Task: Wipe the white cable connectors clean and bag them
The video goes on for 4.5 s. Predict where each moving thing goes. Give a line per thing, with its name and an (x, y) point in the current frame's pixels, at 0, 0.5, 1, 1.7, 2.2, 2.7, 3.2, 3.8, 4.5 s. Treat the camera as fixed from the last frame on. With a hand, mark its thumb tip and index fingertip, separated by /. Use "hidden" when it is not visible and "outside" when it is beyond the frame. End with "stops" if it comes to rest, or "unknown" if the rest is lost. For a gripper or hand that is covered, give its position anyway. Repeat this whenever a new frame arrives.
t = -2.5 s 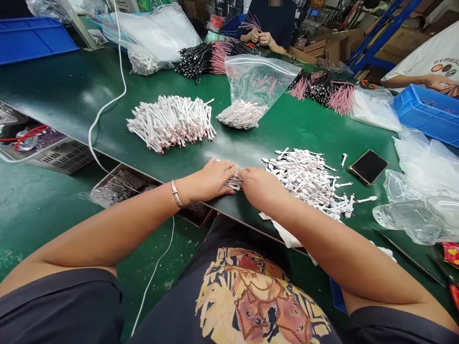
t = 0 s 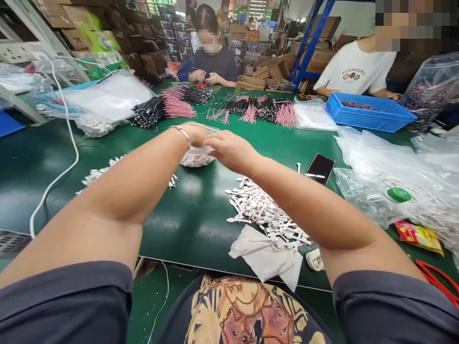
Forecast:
short white connector cable: (298, 168) (298, 168) (298, 168) (299, 158) (283, 232) (266, 246) (223, 233) (243, 232) (236, 229)
short white connector cable: (314, 176) (327, 204) hidden hidden hidden hidden hidden hidden hidden
right hand: (212, 152)/(208, 147) (334, 207)/(323, 201) (324, 212)/(319, 211) (324, 208)/(316, 208) (296, 229)/(291, 222) (283, 250)/(279, 243) (252, 231)/(251, 231) (258, 235)/(258, 236) (247, 236)/(243, 236)

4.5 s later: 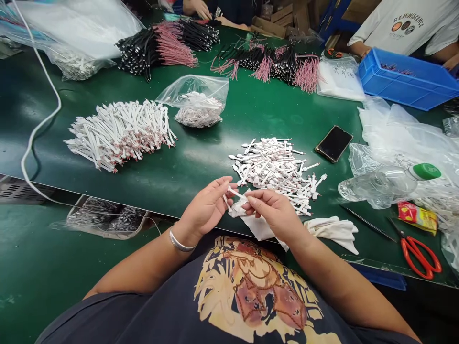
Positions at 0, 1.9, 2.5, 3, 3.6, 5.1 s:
handful of white connector cables: hidden hidden hidden hidden (275, 145) (260, 163)
right hand: (248, 199)/(243, 200) (287, 156)/(280, 155) (278, 190)/(273, 184) (284, 187)/(279, 183) (284, 165)/(281, 154) (272, 153)/(265, 158)

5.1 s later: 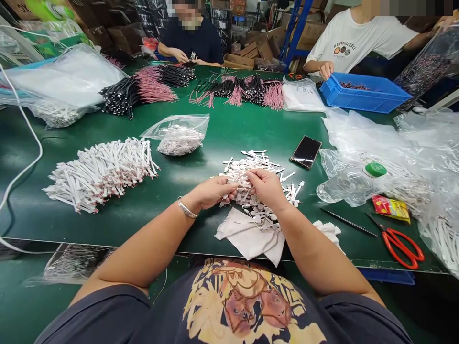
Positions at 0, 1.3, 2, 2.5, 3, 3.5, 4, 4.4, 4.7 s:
handful of white connector cables: (238, 183) (229, 186) (236, 189) (238, 192) (241, 191) (240, 191) (236, 194) (232, 190) (224, 195)
left hand: (243, 186)/(237, 191) (234, 181)/(236, 178) (243, 185)/(242, 186) (246, 192)/(243, 197) (246, 191)/(240, 202) (246, 191)/(240, 203) (244, 184)/(239, 192) (236, 178)/(237, 186) (231, 178)/(233, 184)
right hand: (247, 173)/(243, 177) (236, 196)/(226, 188) (243, 181)/(242, 178) (258, 171)/(256, 167) (245, 182)/(246, 187) (244, 188)/(242, 184) (256, 174)/(257, 180) (237, 195)/(233, 195) (229, 203)/(224, 199)

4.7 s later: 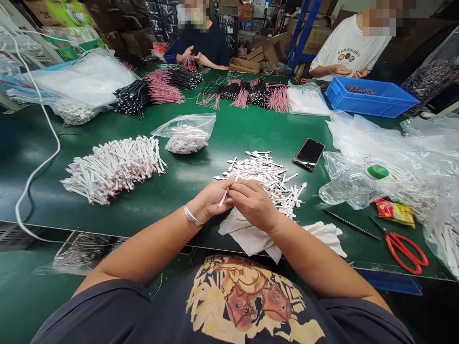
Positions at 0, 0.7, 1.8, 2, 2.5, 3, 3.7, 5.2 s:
handful of white connector cables: (228, 192) (234, 182) (213, 197) (208, 199) (226, 184) (246, 183) (242, 190) (243, 187)
left hand: (234, 176)/(237, 182) (235, 174)/(244, 179) (224, 202)/(221, 201) (223, 200)/(217, 202) (232, 181)/(237, 185) (260, 182)/(261, 175) (254, 185)/(262, 185) (244, 178)/(248, 178)
right hand: (232, 199)/(227, 195) (234, 200)/(229, 200) (238, 191)/(237, 195) (237, 192)/(237, 196) (232, 205)/(227, 180) (255, 177)/(248, 169) (233, 200)/(232, 204) (237, 191)/(233, 190)

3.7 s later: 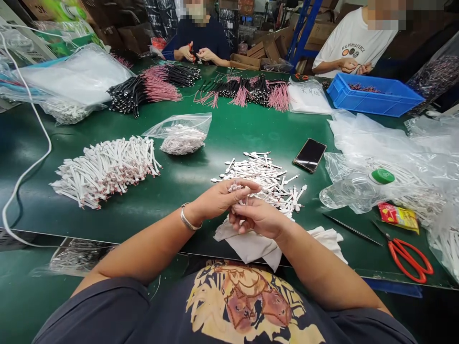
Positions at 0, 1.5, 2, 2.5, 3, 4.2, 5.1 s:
handful of white connector cables: (239, 196) (240, 192) (239, 192) (227, 193) (226, 189) (213, 175) (236, 221)
left hand: (251, 191)/(259, 190) (240, 182)/(245, 183) (246, 190)/(247, 184) (234, 178)/(237, 182) (231, 175)/(235, 176) (213, 162)/(216, 162) (240, 201)/(248, 201)
right hand: (229, 207)/(228, 211) (233, 196)/(230, 195) (230, 204)/(228, 208) (230, 205)/(231, 210) (241, 188)/(242, 198) (251, 184)/(252, 197) (247, 220)/(248, 227)

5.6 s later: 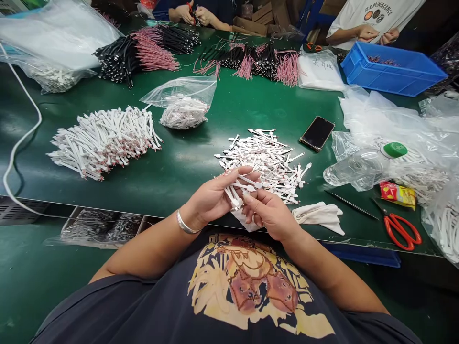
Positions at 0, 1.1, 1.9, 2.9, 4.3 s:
handful of white connector cables: (237, 193) (232, 193) (235, 213) (226, 207) (231, 216)
left hand: (239, 172)/(250, 170) (232, 174)/(242, 173) (238, 238)/(260, 193) (218, 199)/(226, 181) (214, 217)/(226, 215)
right hand: (242, 198)/(245, 206) (224, 211)/(233, 223) (244, 197)/(213, 208) (217, 218)/(210, 226) (215, 225)/(231, 237)

